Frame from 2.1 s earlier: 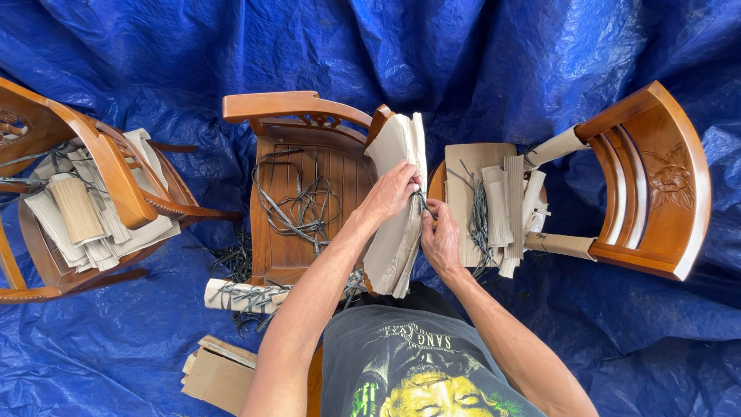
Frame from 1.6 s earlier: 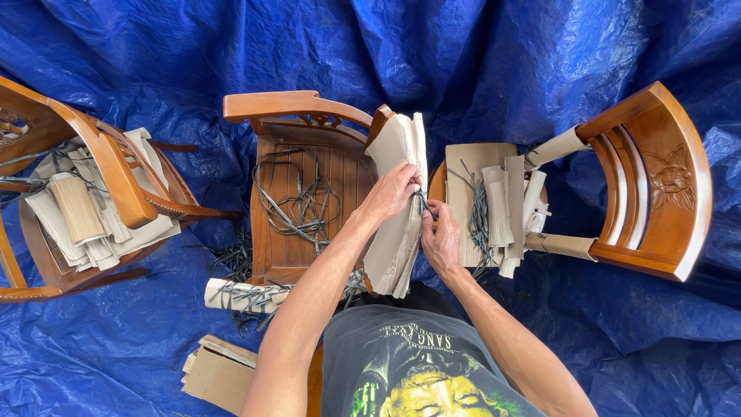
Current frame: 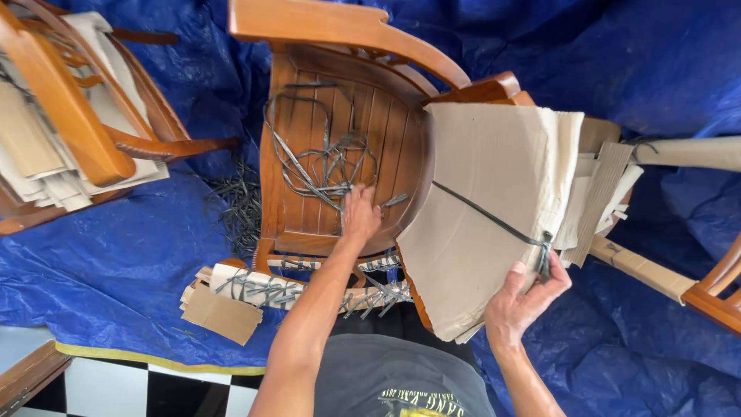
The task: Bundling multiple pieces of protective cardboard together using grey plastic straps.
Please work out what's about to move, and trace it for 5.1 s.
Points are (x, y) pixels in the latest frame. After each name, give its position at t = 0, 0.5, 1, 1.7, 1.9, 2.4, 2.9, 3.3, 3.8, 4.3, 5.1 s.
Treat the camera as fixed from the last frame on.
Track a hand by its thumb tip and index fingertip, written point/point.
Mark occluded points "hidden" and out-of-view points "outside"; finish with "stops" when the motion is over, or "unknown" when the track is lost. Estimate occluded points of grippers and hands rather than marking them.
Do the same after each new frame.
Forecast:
grey plastic strap: hidden (344, 193) (375, 183) (422, 258) (427, 279) (557, 259) (664, 242) (567, 207) (489, 180) (437, 162) (462, 153)
left hand: (375, 207)/(372, 187) (373, 186)/(364, 168) (373, 166)/(375, 159) (435, 300)/(464, 277) (404, 243)/(426, 228) (394, 176)/(392, 148) (422, 195)/(417, 189) (430, 154)/(430, 145) (442, 151)/(451, 130) (435, 157)/(427, 157) (457, 161)/(439, 168)
right hand: (519, 263)/(548, 255) (525, 268)/(554, 263) (516, 268)/(553, 257) (453, 306)/(467, 271) (485, 337)/(478, 339) unknown

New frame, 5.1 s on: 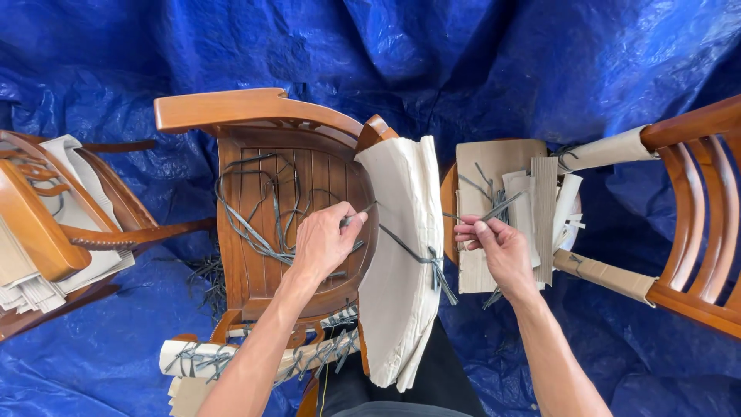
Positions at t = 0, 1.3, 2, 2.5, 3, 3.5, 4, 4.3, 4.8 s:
grey plastic strap: (370, 207) (443, 200) (437, 212) (436, 215) (435, 217) (436, 222) (436, 213) (439, 212) (445, 217)
left hand: (362, 215)/(352, 222) (450, 211)/(431, 204) (437, 172)/(431, 172) (424, 210)/(421, 215) (432, 204)/(432, 222) (428, 215)/(430, 216) (402, 205)/(410, 209) (407, 201)/(414, 206) (412, 205)/(419, 216)
right hand: (476, 224)/(462, 217) (438, 204)/(440, 198) (435, 216)/(427, 217) (447, 227)/(433, 215) (445, 227)/(442, 215) (439, 232)/(443, 223) (463, 215)/(462, 218) (475, 207)/(457, 213) (488, 204)/(462, 211)

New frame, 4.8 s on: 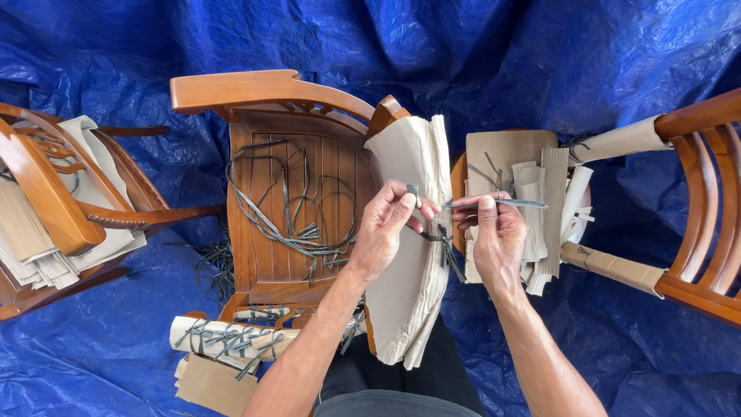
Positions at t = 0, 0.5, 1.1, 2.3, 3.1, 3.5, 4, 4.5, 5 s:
left hand: (410, 195)/(418, 206) (390, 183)/(394, 193) (387, 188)/(392, 198) (426, 201)/(437, 181) (432, 197)/(436, 180) (432, 199)/(439, 190) (422, 191)/(416, 189) (402, 224)/(401, 209) (350, 268)/(346, 253)
right hand: (486, 195)/(460, 203) (483, 194)/(469, 202) (454, 203)/(446, 201) (438, 204)/(433, 204) (441, 211)/(446, 195) (442, 204)/(448, 198) (445, 212)/(455, 212) (455, 238)/(462, 227) (470, 285)/(450, 282)

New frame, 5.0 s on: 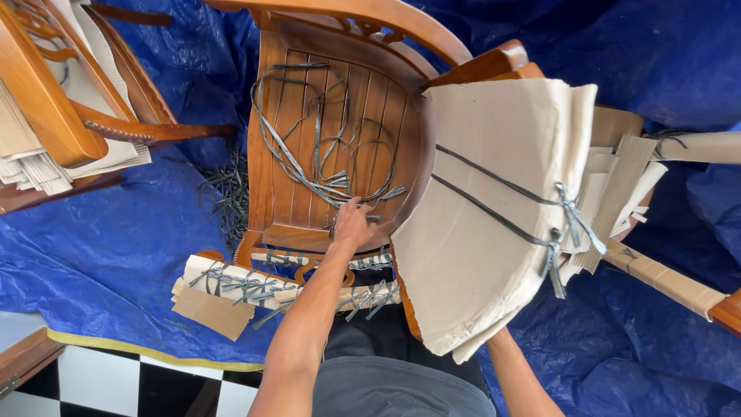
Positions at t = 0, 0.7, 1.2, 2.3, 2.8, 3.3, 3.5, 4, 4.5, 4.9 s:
grey plastic strap: (365, 197) (367, 156) (344, 150) (610, 263) (633, 194) (653, 137) (611, 106) (532, 114) (467, 122) (423, 127)
left hand: (373, 227)/(371, 210) (367, 181)/(359, 169) (343, 176)/(348, 169) (388, 316)/(424, 311) outside unknown
right hand: (506, 270)/(484, 263) (479, 282)/(459, 276) (524, 266)/(503, 254) (575, 369)/(552, 360) unknown

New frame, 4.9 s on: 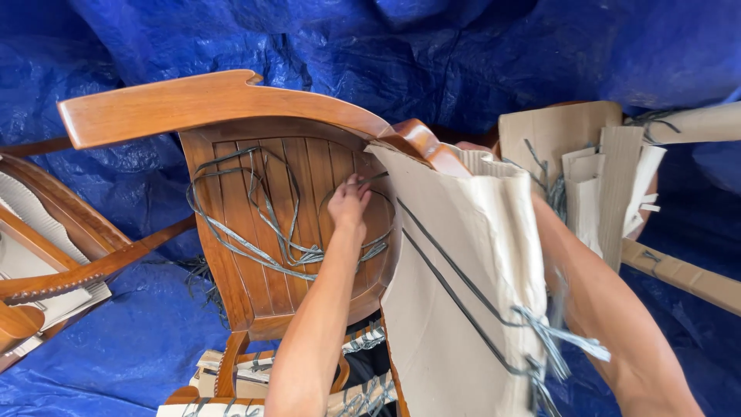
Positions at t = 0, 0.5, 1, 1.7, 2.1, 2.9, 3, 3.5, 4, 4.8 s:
grey plastic strap: (377, 177) (374, 209) (406, 231) (503, 208) (483, 215) (480, 188) (483, 200) (478, 181) (484, 188) (492, 209)
left hand: (355, 179)/(360, 177) (323, 238)/(334, 231) (388, 251)/(387, 227) (566, 203)/(562, 201) (473, 181)/(469, 190) (441, 187)/(455, 188) (439, 197)/(455, 194) (401, 168)/(411, 190) (403, 178)/(415, 202) (491, 157)/(492, 155)
right hand: (492, 136)/(486, 140) (574, 212)/(550, 198) (582, 198)/(555, 195) (489, 203)/(494, 208) (511, 216)/(491, 202) (541, 177)/(515, 182) (554, 173)/(510, 190) (543, 178)/(511, 173) (515, 178)/(501, 186) (492, 198)/(484, 200)

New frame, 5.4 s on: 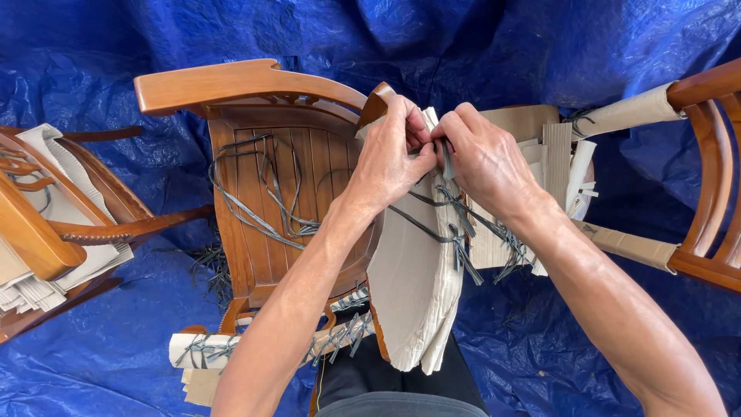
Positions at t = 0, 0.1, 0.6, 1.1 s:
left hand: (433, 146)/(417, 125) (432, 144)/(419, 124) (432, 138)/(434, 132) (405, 139)/(403, 129)
right hand: (445, 141)/(442, 135) (446, 144)/(442, 135) (440, 145)/(450, 137) (470, 164)/(470, 154)

